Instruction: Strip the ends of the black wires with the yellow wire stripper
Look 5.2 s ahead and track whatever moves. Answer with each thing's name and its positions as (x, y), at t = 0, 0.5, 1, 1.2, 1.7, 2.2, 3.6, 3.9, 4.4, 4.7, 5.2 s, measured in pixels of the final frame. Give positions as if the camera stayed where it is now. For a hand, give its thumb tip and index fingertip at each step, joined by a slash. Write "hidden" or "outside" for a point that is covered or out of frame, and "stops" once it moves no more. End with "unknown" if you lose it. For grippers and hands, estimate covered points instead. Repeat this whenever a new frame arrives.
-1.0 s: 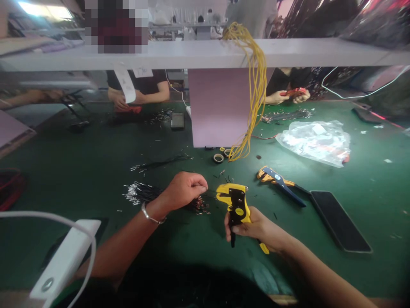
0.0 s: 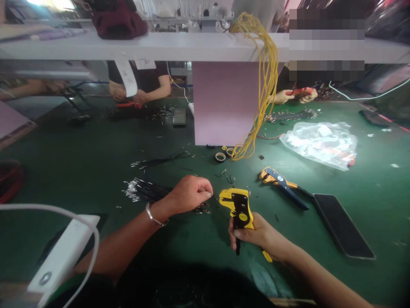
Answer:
yellow and black wire stripper: (242, 214) (245, 214) (256, 218) (262, 219) (247, 229) (243, 216) (254, 204) (243, 206) (233, 215) (236, 217) (248, 207)
short black wire: (211, 194) (213, 195) (216, 196) (216, 198) (194, 201) (198, 217) (187, 188) (188, 189) (189, 193) stops
left hand: (208, 195)/(211, 198) (212, 196)/(215, 199) (215, 195)/(215, 202) (216, 200)/(211, 206) (216, 183)/(205, 194) (224, 192)/(214, 208) (205, 169)/(199, 184) (204, 169)/(199, 183) (209, 173)/(200, 187) (210, 176)/(201, 189) (210, 176)/(202, 191)
right hand: (233, 232)/(232, 232) (232, 231)/(238, 236) (244, 236)/(251, 243) (249, 236)/(257, 246) (235, 247)/(242, 254) (235, 231)/(241, 232) (241, 220)/(242, 220) (232, 223)/(232, 222) (224, 233)/(224, 233) (222, 239)/(230, 239) (232, 221)/(236, 222)

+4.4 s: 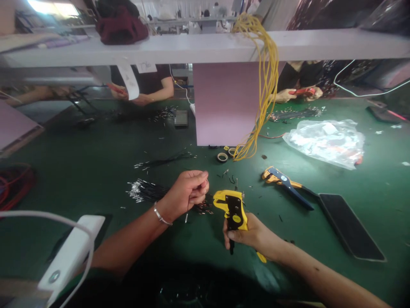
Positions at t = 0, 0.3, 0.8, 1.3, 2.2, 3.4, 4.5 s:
yellow and black wire stripper: (236, 216) (238, 217) (251, 207) (249, 205) (250, 234) (250, 226) (254, 217)
right hand: (226, 234)/(227, 234) (224, 240)/(233, 239) (234, 222)/(238, 222) (236, 221)/(235, 217) (241, 235)/(265, 254) (239, 213)/(256, 230) (259, 230)/(258, 225)

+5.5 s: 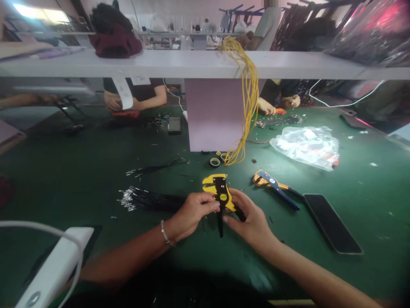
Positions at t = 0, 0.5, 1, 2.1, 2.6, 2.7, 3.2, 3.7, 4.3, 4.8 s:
yellow and black wire stripper: (223, 197) (227, 204) (238, 192) (226, 201) (234, 195) (235, 196) (229, 198) (230, 199) stops
short black wire: (204, 214) (201, 213) (195, 196) (205, 204) (196, 192) (197, 194) (210, 212) stops
left hand: (222, 204)/(219, 212) (221, 210)/(218, 215) (206, 185)/(208, 189) (207, 196)/(207, 205) (203, 185)/(201, 191) (206, 188)/(204, 194) (217, 204)/(217, 212) stops
right hand: (224, 216)/(228, 192) (229, 244)/(210, 220) (230, 205)/(224, 193) (219, 220)/(216, 213) (226, 215)/(219, 196) (225, 214)/(219, 197) (222, 218)/(221, 211) (223, 213)/(221, 210) (222, 213)/(220, 209) (219, 212)/(219, 208)

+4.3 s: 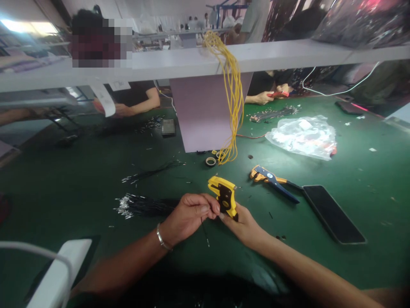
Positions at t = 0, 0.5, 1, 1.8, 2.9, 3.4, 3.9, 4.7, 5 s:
yellow and black wire stripper: (226, 201) (226, 202) (226, 202) (239, 190) (241, 191) (243, 191) (234, 197) (229, 204) (227, 208)
short black wire: (202, 219) (203, 219) (203, 219) (206, 220) (205, 220) (207, 210) (194, 205) (183, 202) (183, 204)
left hand: (211, 209)/(210, 216) (211, 210)/(210, 218) (211, 208)/(210, 217) (216, 210)/(216, 218) (221, 214)/(220, 216) (217, 204)/(217, 208) (207, 189)/(204, 192) (199, 186)/(196, 189) (200, 188)/(197, 190)
right hand: (219, 214)/(217, 211) (216, 214)/(216, 209) (218, 214)/(222, 218) (227, 212)/(225, 202) (225, 212)/(225, 203) (233, 217)/(228, 197) (228, 211)/(221, 203) (225, 223)/(217, 210) (226, 230)/(213, 216)

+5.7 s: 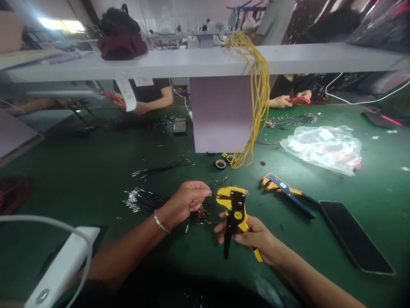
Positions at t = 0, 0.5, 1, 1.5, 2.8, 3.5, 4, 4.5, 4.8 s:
left hand: (212, 193)/(209, 195) (210, 192)/(210, 194) (214, 194)/(210, 196) (215, 196)/(212, 198) (212, 200)/(210, 200) (211, 202)/(210, 201) (212, 201)/(210, 202) (216, 199)/(210, 200) (216, 197)/(211, 200)
right hand: (236, 239)/(222, 220) (238, 237)/(225, 216) (237, 238)/(223, 218) (235, 240)/(225, 229) (232, 239)/(226, 235) (228, 241)/(228, 237) (227, 242)/(230, 236) (233, 243)/(230, 235) (236, 238)/(234, 231)

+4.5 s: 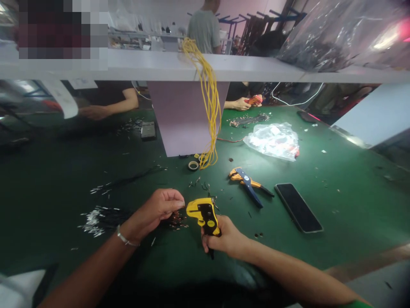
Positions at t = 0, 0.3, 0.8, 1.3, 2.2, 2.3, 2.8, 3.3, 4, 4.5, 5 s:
yellow and black wire stripper: (209, 221) (211, 217) (211, 216) (212, 221) (210, 225) (228, 203) (216, 219) (207, 224) (200, 230) (205, 229) (209, 226)
short black wire: (162, 220) (167, 211) (172, 200) (167, 206) (164, 214) (144, 200) (159, 207) (158, 206) (163, 209) (165, 210) (167, 215)
left hand: (186, 203)/(182, 206) (187, 202)/(183, 205) (180, 205)/(172, 211) (178, 194)/(177, 201) (176, 194)/(170, 209) (164, 186)/(159, 197) (173, 190)/(169, 200) (171, 189)/(166, 198) (177, 195)/(171, 204) (179, 195)/(172, 204) (184, 199)/(176, 211)
right hand: (208, 243)/(204, 236) (210, 237)/(208, 231) (210, 230)/(210, 227) (209, 233)/(209, 232) (208, 238)/(210, 237) (219, 222)/(222, 222) (206, 238)/(208, 235) (198, 244)/(199, 242) (192, 250)/(194, 250) (194, 252)/(199, 248) (203, 250)/(203, 245)

